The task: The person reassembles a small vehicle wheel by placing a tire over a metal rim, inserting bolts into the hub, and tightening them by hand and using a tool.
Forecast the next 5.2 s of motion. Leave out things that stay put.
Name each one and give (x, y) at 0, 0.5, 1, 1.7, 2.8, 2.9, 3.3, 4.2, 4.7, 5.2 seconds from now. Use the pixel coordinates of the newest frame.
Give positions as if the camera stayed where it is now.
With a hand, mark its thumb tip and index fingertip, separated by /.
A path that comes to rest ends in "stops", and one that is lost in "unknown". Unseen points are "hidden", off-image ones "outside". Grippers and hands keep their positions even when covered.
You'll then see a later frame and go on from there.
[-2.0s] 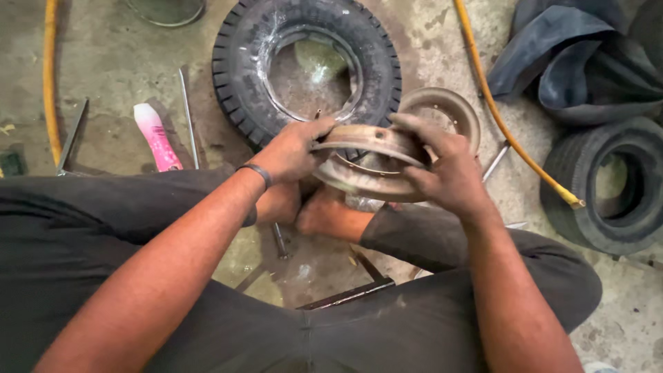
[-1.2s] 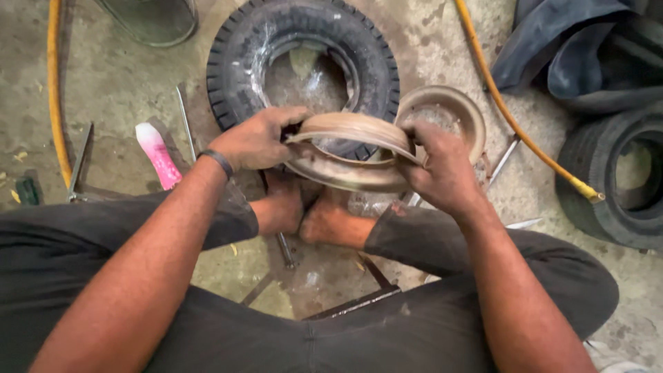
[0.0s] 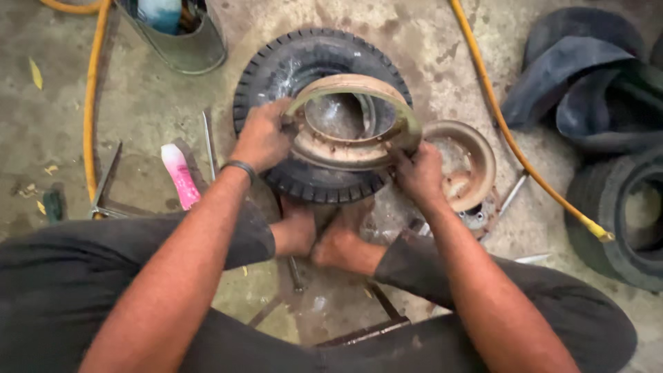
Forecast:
small black treaded tire: (323, 114) (323, 114) (323, 114) (323, 114) (323, 114) (323, 114) (323, 114) (323, 114) (323, 114) (328, 100)
cream metal rim half: (350, 121) (347, 103) (348, 98) (341, 102) (332, 105) (332, 105) (332, 105) (332, 105) (332, 105) (336, 91)
steel-handled sledge hammer: (421, 228) (421, 228) (421, 228) (421, 228) (421, 228) (421, 228) (421, 228) (449, 204) (472, 184) (522, 133)
left hand: (300, 125)/(300, 105) (299, 110)/(297, 97) (304, 112)/(286, 111) (348, 148)/(332, 142) (350, 170)/(334, 137) (349, 171)/(331, 138) (350, 172)/(330, 156) (347, 175)/(326, 141) (350, 172)/(331, 137) (342, 198)/(348, 137)
right hand: (390, 146)/(397, 150) (390, 129)/(396, 134) (387, 131)/(398, 139) (386, 126)/(395, 140) (441, 105)/(443, 117) (514, 102)/(520, 113) (555, 154)/(550, 162) (404, 226)/(416, 225) (494, 170)/(491, 180) (463, 183)/(453, 185)

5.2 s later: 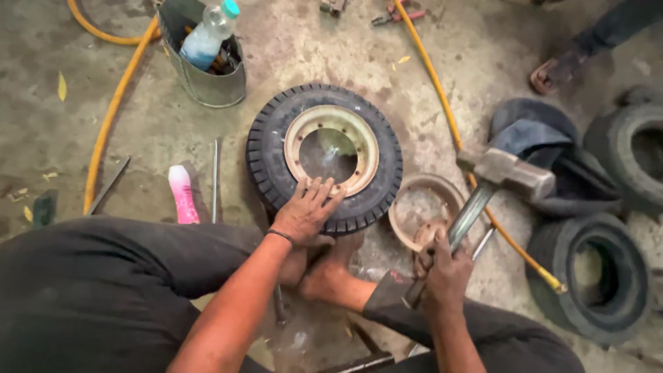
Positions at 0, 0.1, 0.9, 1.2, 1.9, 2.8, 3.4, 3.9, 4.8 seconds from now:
small black treaded tire: (325, 157) (324, 160) (331, 143) (334, 142) (332, 146) (328, 143) (336, 143) (332, 144) (367, 177)
cream metal rim half: (331, 151) (332, 153) (338, 142) (340, 142) (340, 145) (335, 141) (343, 142) (338, 143) (379, 191)
steel-handled sledge hammer: (483, 197) (493, 204) (392, 98) (494, 74) (383, 115) (362, 193) (408, 169) (423, 228) (417, 265)
left hand: (326, 243)/(339, 189) (327, 237)/(340, 187) (318, 199)/(322, 171) (320, 221)/(324, 174) (329, 222)/(322, 174) (308, 193)/(279, 162) (313, 195)/(283, 160) (315, 196)/(294, 160) (368, 133)/(361, 124)
right hand: (438, 233)/(430, 235) (457, 237)/(439, 243) (378, 159)/(379, 180) (462, 135)/(436, 150) (377, 197)/(382, 199) (364, 237)/(371, 248) (391, 210)/(394, 229) (405, 248)/(404, 252) (402, 228)/(396, 229)

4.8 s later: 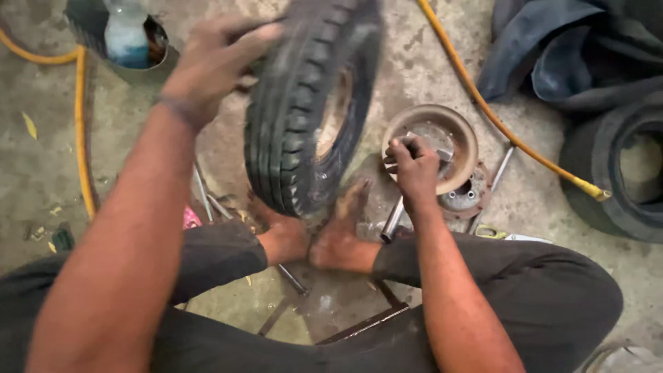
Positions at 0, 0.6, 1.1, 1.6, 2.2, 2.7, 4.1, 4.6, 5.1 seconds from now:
small black treaded tire: (314, 102) (266, 146) (272, 134) (283, 133) (285, 136) (302, 151) (284, 152) (285, 156) (282, 150)
cream metal rim half: (334, 114) (275, 145) (283, 137) (297, 139) (307, 140) (330, 146) (303, 149) (304, 159) (303, 156)
steel-handled sledge hammer: (411, 184) (422, 171) stops
left hand: (281, 47)/(284, 38) (148, 146)/(189, 134) (161, 124)/(195, 117) (192, 116)/(212, 115) (204, 143)/(237, 140) (232, 143)/(263, 134) (214, 113)/(238, 115) (222, 111)/(241, 109) (224, 106)/(241, 109)
right hand: (396, 147)/(391, 150) (329, 198)/(339, 174) (305, 233)/(309, 179) (305, 246)/(301, 182) (283, 252)/(292, 180) (273, 233)/(309, 157) (344, 183)/(330, 157) (328, 188)/(323, 178) (327, 198)/(325, 192)

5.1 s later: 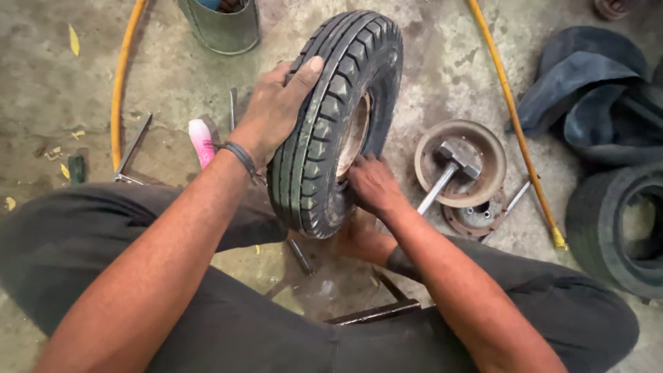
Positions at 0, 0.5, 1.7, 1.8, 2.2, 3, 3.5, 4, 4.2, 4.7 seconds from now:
small black treaded tire: (336, 124) (330, 119) (352, 125) (354, 125) (364, 131) (400, 152) (403, 168) (412, 154) (416, 154) (401, 166)
cream metal rim half: (354, 135) (351, 128) (376, 128) (379, 125) (394, 121) hidden hidden hidden hidden hidden
left hand: (314, 62)/(316, 73) (302, 55)/(319, 69) (327, 64)/(339, 73) (339, 70)/(346, 80) (356, 83)/(356, 85) (391, 152)/(387, 122) (402, 171)/(387, 120) (405, 170)/(392, 118) (411, 181)/(388, 125) (403, 180)/(387, 120)
right hand: (357, 184)/(355, 179) (352, 190)/(344, 177) (349, 163)/(344, 165) (357, 160)/(353, 153) (377, 145)/(358, 141) (444, 159)/(398, 140) (456, 153)/(404, 141) (459, 149)/(412, 138) (465, 155)/(417, 137) (453, 160)/(409, 146)

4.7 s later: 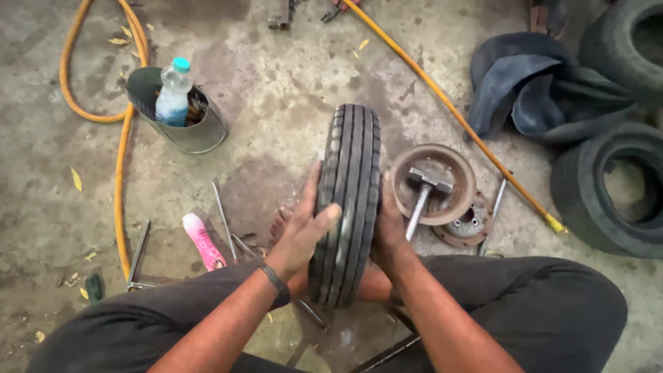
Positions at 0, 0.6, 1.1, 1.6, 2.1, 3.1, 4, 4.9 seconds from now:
small black treaded tire: (345, 204) (339, 193) (294, 195) (295, 195) (294, 195) (309, 195) (301, 191) (292, 184)
left hand: (338, 217)/(319, 171) (332, 209)/(316, 164) (244, 161)/(263, 167) (243, 162)/(266, 167) (259, 159)/(267, 167) (300, 190)/(290, 162) (255, 174)/(283, 179) (236, 161)/(272, 167)
right hand: (390, 186)/(354, 184) (381, 184)/(345, 184) (307, 242)/(312, 233) (296, 230)/(304, 225) (316, 215)/(314, 215) (352, 186)/(318, 184) (332, 214)/(335, 221) (309, 236)/(313, 231)

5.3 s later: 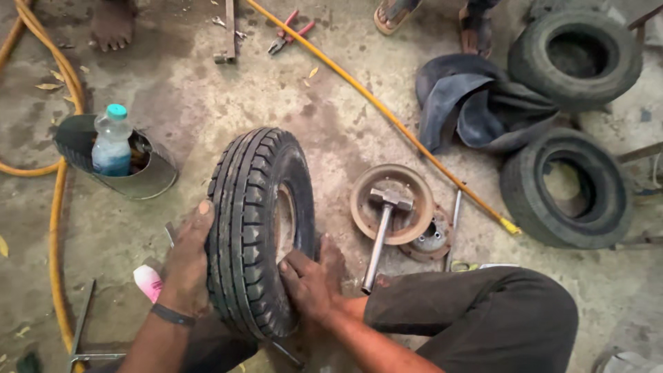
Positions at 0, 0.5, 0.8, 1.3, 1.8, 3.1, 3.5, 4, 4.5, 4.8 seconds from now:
small black treaded tire: (260, 233) (260, 228) (264, 231) (260, 232) (249, 245) (214, 234) (222, 235) (238, 238) (231, 242) (230, 235)
cream metal rim half: (285, 222) (283, 224) (287, 229) (281, 229) hidden hidden (253, 236) (261, 231) (251, 227) (250, 224)
rusty brown rim half: (392, 204) (392, 204) (392, 204) (392, 204) (399, 198) (394, 198) (347, 189) (337, 168) (347, 183) (335, 187)
steel-handled sledge hammer: (384, 219) (387, 211) (409, 211) (459, 242) hidden hidden hidden hidden hidden hidden
rusty hub plate with holes: (429, 235) (429, 235) (429, 235) (428, 231) (429, 229) hidden (349, 199) (334, 187) (348, 185) (340, 186)
left hand: (205, 213)/(230, 207) (214, 214)/(238, 207) (222, 216)/(242, 210) (217, 215)/(237, 206) (204, 206)/(216, 201) (196, 247)/(184, 221) (195, 242)/(178, 221) (202, 233)/(184, 214) (179, 225)/(196, 212) (178, 229)/(197, 217)
right hand: (286, 267)/(291, 262) (363, 238)/(368, 246) (382, 223)/(379, 234) (436, 223)/(422, 228) (395, 187)/(404, 190) (364, 190)/(379, 186) (329, 189)/(338, 177) (325, 190)/(338, 186) (387, 187)/(380, 202) (371, 196)/(388, 198)

